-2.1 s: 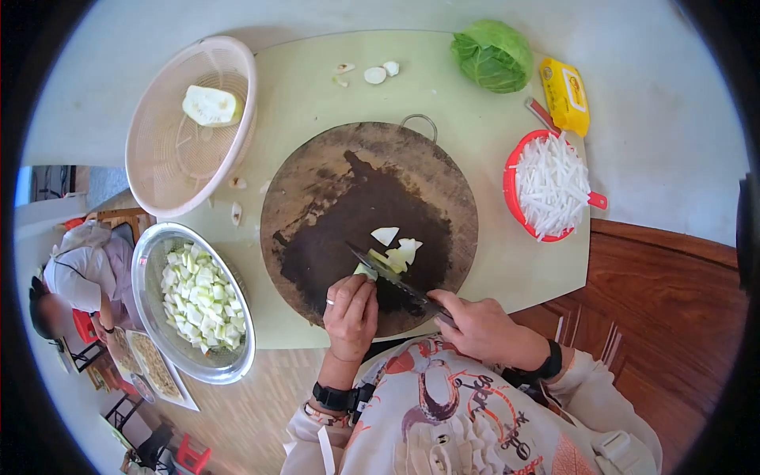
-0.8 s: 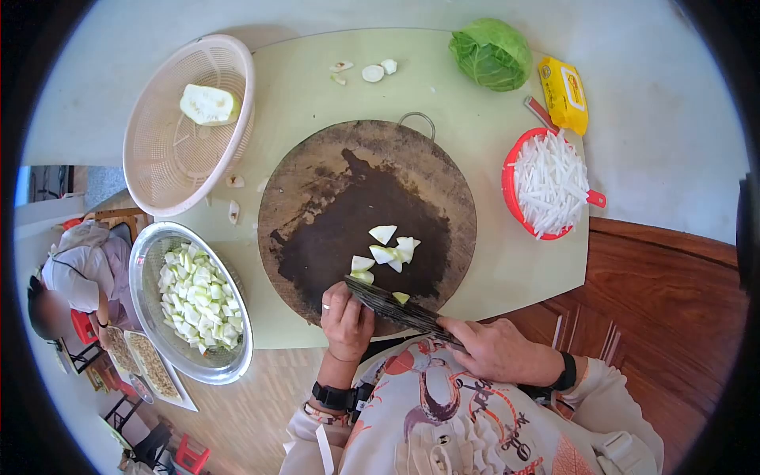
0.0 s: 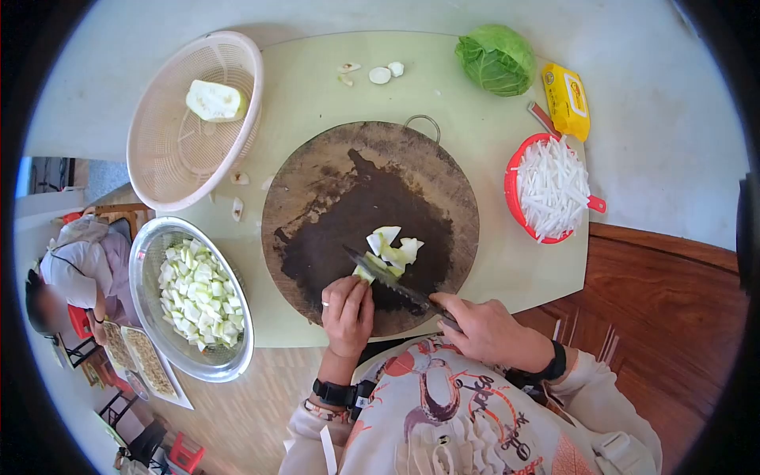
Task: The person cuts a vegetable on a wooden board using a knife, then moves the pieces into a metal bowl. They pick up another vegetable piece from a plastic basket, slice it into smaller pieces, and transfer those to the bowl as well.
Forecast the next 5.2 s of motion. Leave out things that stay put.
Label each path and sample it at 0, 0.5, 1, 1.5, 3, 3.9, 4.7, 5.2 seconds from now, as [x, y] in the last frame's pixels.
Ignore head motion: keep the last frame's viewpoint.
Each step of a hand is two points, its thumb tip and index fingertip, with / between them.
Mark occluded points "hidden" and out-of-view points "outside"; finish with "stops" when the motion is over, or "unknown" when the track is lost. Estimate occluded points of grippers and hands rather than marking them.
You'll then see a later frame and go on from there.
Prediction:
dark kitchen knife: [395, 285] [402, 303] [394, 283] [404, 304] [389, 300] [384, 302] [393, 310] [380, 294]
bunch of pale green gourd strips: [363, 275] [363, 283] [361, 274] hidden [360, 292] [359, 294] [358, 298] [357, 289]
right hand: [441, 327]/[437, 298] [456, 344]/[448, 313] [442, 325]/[435, 294] [456, 343]/[448, 316] [440, 336]/[431, 307] [434, 335]/[424, 305] [448, 346]/[437, 316] [429, 329]/[422, 301]

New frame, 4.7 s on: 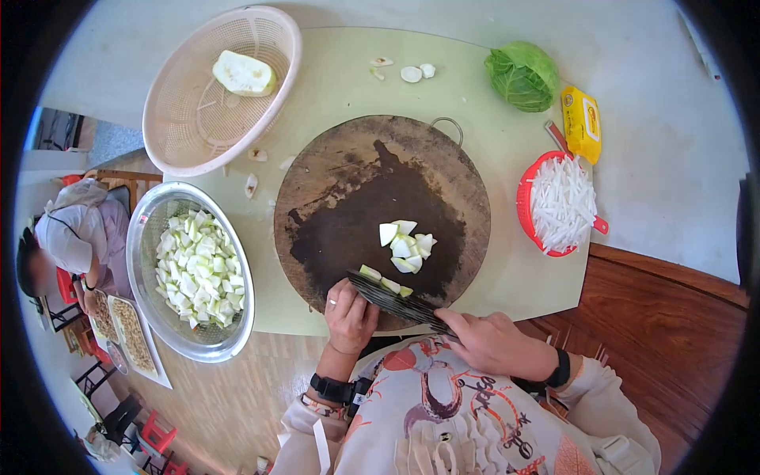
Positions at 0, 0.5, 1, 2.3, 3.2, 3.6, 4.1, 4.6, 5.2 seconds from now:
dark kitchen knife: [400, 304] [391, 286] [400, 304] [371, 288] [404, 295] [408, 293] [381, 266] [398, 296] [393, 277]
bunch of pale green gourd strips: [366, 289] [366, 280] [364, 290] [367, 283] [365, 280] [365, 278] [366, 270] [364, 281] [363, 274]
right hand: [452, 345]/[444, 314] [436, 326]/[432, 298] [447, 343]/[440, 314] [418, 321]/[411, 295] [459, 332]/[450, 301] [461, 330]/[453, 297] [425, 307]/[419, 280] [454, 331]/[443, 300] [437, 314]/[432, 284]

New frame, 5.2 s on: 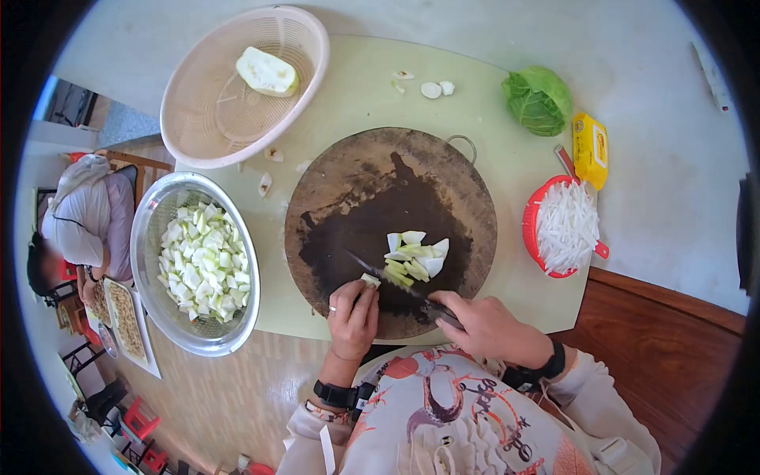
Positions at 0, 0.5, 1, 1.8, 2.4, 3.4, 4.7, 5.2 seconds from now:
dark kitchen knife: [400, 286] [401, 307] [396, 283] [368, 288] [403, 311] [405, 306] [361, 289] [395, 306]
right hand: [441, 325]/[438, 296] [448, 343]/[443, 315] [431, 318]/[430, 295] [410, 320]/[406, 297] [450, 346]/[443, 320] [444, 340]/[440, 313] [403, 325]/[399, 299] [437, 341]/[434, 316]

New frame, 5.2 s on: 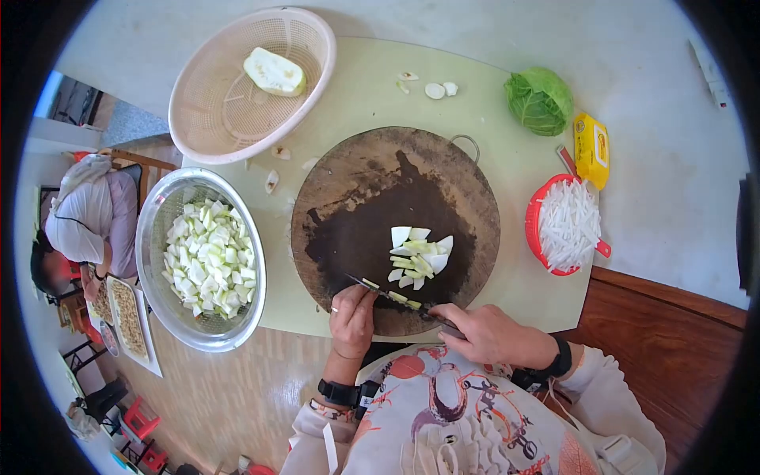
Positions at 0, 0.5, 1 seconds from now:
dark kitchen knife: [400, 302] [402, 300] [367, 272]
right hand: [442, 336]/[438, 311] [445, 335]/[439, 308] [405, 313]/[404, 288]

